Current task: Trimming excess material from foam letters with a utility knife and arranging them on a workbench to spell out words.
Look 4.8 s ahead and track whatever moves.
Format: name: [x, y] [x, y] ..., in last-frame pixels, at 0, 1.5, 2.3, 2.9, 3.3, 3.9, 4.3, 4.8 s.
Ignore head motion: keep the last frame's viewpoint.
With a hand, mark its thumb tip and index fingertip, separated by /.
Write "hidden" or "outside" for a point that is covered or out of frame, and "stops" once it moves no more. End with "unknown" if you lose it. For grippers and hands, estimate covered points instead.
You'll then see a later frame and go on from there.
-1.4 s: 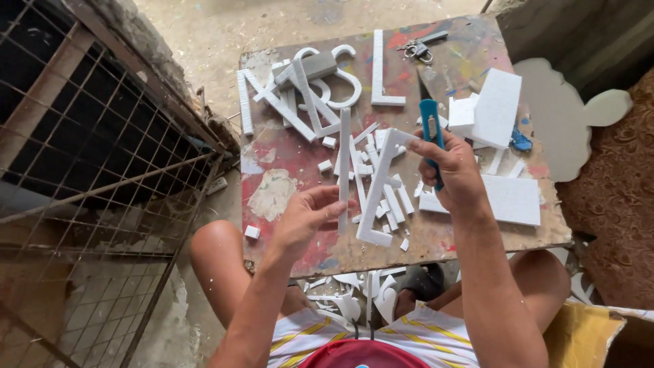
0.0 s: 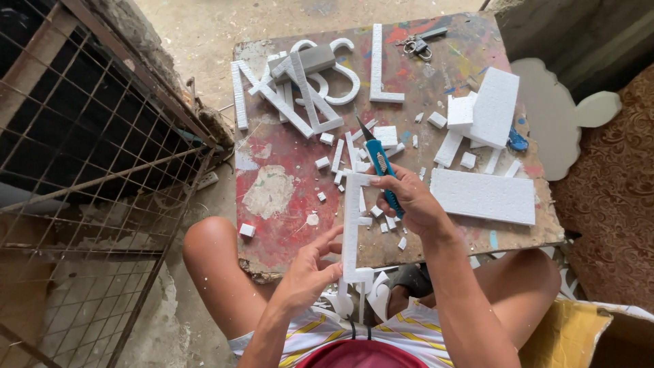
blue utility knife: [379, 160] [374, 156] [313, 193] [313, 195] [310, 188] [387, 184] [359, 187] [393, 164]
white foam letter E: [354, 227] [349, 229] [340, 205] [340, 205] [340, 205] [340, 205] [340, 214] [344, 204]
white foam strip (letter I): [347, 231] [310, 223] [269, 192] [270, 191] [272, 189] [213, 166] [230, 134] [298, 164]
left hand: [350, 264]/[347, 223] [303, 184]/[304, 173] [289, 176]/[293, 181] [285, 176]/[292, 179] [291, 178]/[298, 173] [188, 117]/[187, 101] [182, 184]/[178, 177] [280, 219]/[275, 207]
right hand: [372, 179]/[369, 175] [361, 172]/[361, 166] [327, 222]/[317, 191] [325, 227]/[316, 195] [320, 218]/[312, 186] [375, 202]/[388, 191] [339, 212]/[366, 190] [376, 184]/[381, 185]

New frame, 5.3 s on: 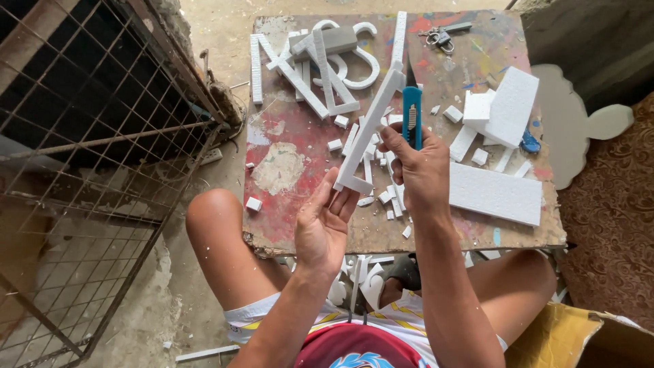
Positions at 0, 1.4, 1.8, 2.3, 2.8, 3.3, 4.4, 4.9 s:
blue utility knife: [412, 114] [447, 81] [457, 88] [470, 91] [447, 96] [446, 93] [390, 175] [349, 171]
white foam letter E: [368, 135] [361, 149] [334, 157] [335, 159] [324, 159] [317, 161] [345, 157] [322, 158]
white foam strip (letter I): [369, 125] [367, 142] [367, 142] [366, 141] [349, 142] [347, 142] [318, 143] [304, 139]
left hand: [326, 187]/[334, 168] [329, 197]/[310, 167] [328, 194]/[307, 170] [312, 189]/[287, 160] [291, 186]/[272, 161] [286, 185]/[268, 159] [327, 147]/[334, 135] [316, 143]/[321, 129]
right hand: [385, 127]/[389, 131] [404, 112]/[414, 80] [423, 118]/[428, 94] [426, 121]/[432, 97] [411, 126]/[418, 101] [409, 125]/[418, 98] [378, 191]/[386, 173] [352, 199]/[356, 166]

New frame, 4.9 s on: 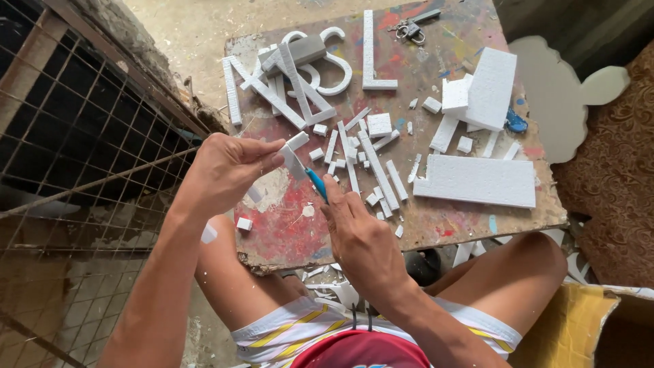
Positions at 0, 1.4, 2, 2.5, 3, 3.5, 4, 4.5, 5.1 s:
blue utility knife: [317, 183] [321, 182] [367, 159] [369, 134] [493, 105] [562, 139] [450, 125] [407, 125] [309, 165]
white foam letter E: [255, 186] [272, 187] [268, 180] [326, 208] [419, 153] [476, 177] [393, 178] [357, 184] [339, 184]
white foam strip (letter I): [276, 155] [284, 160] [256, 183] [341, 213] [307, 81] [318, 71] stops
white foam letter L: [369, 54] [369, 54] [369, 54] [369, 54] [369, 54] [383, 39] [304, 65] [262, 90] [264, 87]
left hand: [282, 160]/[287, 145] [294, 163]/[299, 151] [285, 149]/[287, 125] [340, 162]/[338, 153] [299, 1]/outside [378, 65]/[364, 57] [318, 102]/[318, 94] [278, 126]/[278, 114] [287, 129]/[285, 114]
right hand: [323, 211]/[323, 177] [334, 213]/[336, 177] [370, 186]/[377, 154] [353, 149]/[367, 137] [468, 113]/[485, 109] [535, 141]/[555, 139] [434, 135]/[447, 128] [394, 138]/[405, 127] [318, 197]/[320, 161]

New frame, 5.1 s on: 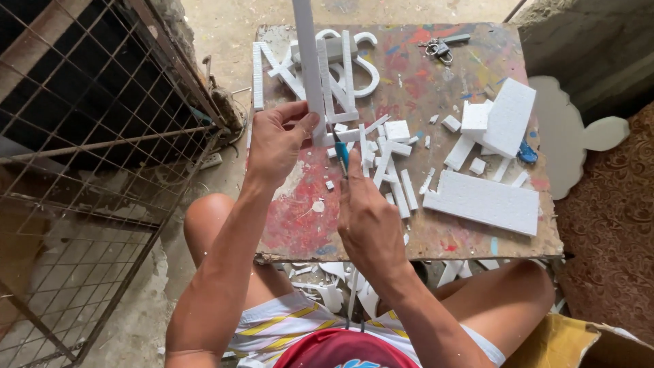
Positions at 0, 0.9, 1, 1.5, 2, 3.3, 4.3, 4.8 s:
blue utility knife: [341, 153] [335, 156] [334, 153] [339, 155] [425, 134] [367, 193] stops
white foam letter E: [383, 169] [383, 169] [383, 169] [383, 169] [383, 169] [340, 152] [350, 148] [351, 144]
white foam letter L: [311, 70] [312, 70] [313, 69] [322, 67] [311, 70] [331, 124] [345, 139] [346, 135]
left hand: [323, 115]/[321, 102] [320, 109]/[318, 93] [319, 109]/[317, 93] [323, 110]/[321, 89] [317, 112]/[318, 96] [334, 185]/[332, 159] [346, 177]/[351, 158] [347, 177]/[351, 154]
right hand: [347, 185]/[351, 151] [340, 192]/[343, 150] [342, 191]/[343, 147] [351, 191]/[350, 150] [426, 148]/[429, 123] [352, 212]/[356, 191] [365, 217]/[365, 192] [367, 216]/[367, 191]

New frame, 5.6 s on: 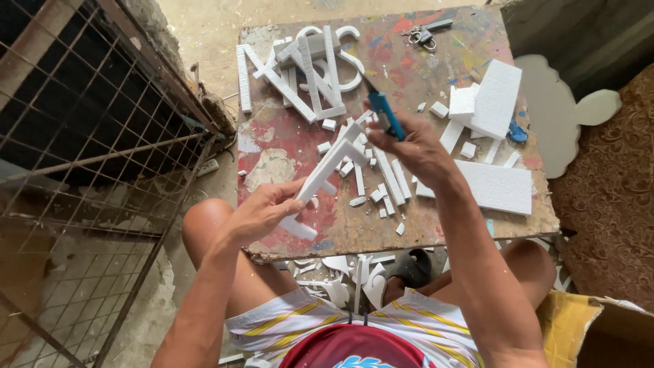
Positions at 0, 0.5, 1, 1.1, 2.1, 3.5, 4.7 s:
blue utility knife: [385, 113] [364, 130] [370, 127] [369, 127] [359, 135] [306, 193] [306, 195]
white foam letter E: [323, 179] [308, 188] [314, 176] [313, 176] [293, 173] [259, 190] [260, 193]
white foam letter L: [331, 162] [315, 175] [322, 167] [322, 167] [305, 165] [267, 187] [269, 189]
left hand: [303, 203]/[311, 177] [296, 195]/[309, 172] [295, 188]/[309, 164] [293, 188]/[309, 164] [317, 154]/[323, 142] [280, 179]/[288, 173] [283, 180]/[291, 174]
right hand: [366, 137]/[363, 129] [344, 154]/[343, 140] [350, 147]/[349, 140] [350, 146]/[347, 139] [336, 153]/[337, 146] [315, 228]/[310, 191] [315, 229]/[309, 194]

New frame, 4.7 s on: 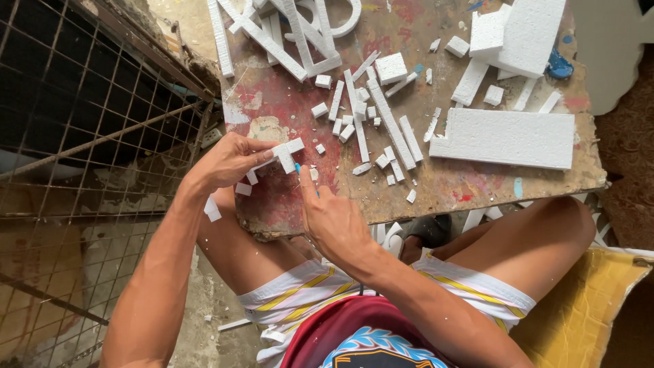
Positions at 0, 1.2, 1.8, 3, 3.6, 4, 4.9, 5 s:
blue utility knife: [298, 170] [298, 169] [302, 172] [368, 116] [430, 91] [356, 145] [340, 136] [338, 138]
white foam letter E: [248, 172] [249, 173] [251, 172] [289, 170] [270, 69] stops
white foam letter L: [260, 165] [259, 166] [261, 165] [300, 161] [365, 128] [288, 127] [279, 128] [275, 123]
left hand: [273, 153]/[282, 145] [275, 156]/[282, 149] [274, 154]/[281, 149] [317, 139]/[332, 132] [378, 119]/[383, 112] [321, 117]/[330, 107] [317, 119]/[326, 112] [311, 116]/[319, 108]
right hand: [312, 207]/[302, 168] [314, 207]/[304, 169] [318, 210]/[307, 171] [356, 134]/[365, 119] [413, 109]/[428, 93] [362, 178]/[362, 142] [350, 177]/[347, 139] [351, 180]/[346, 142]

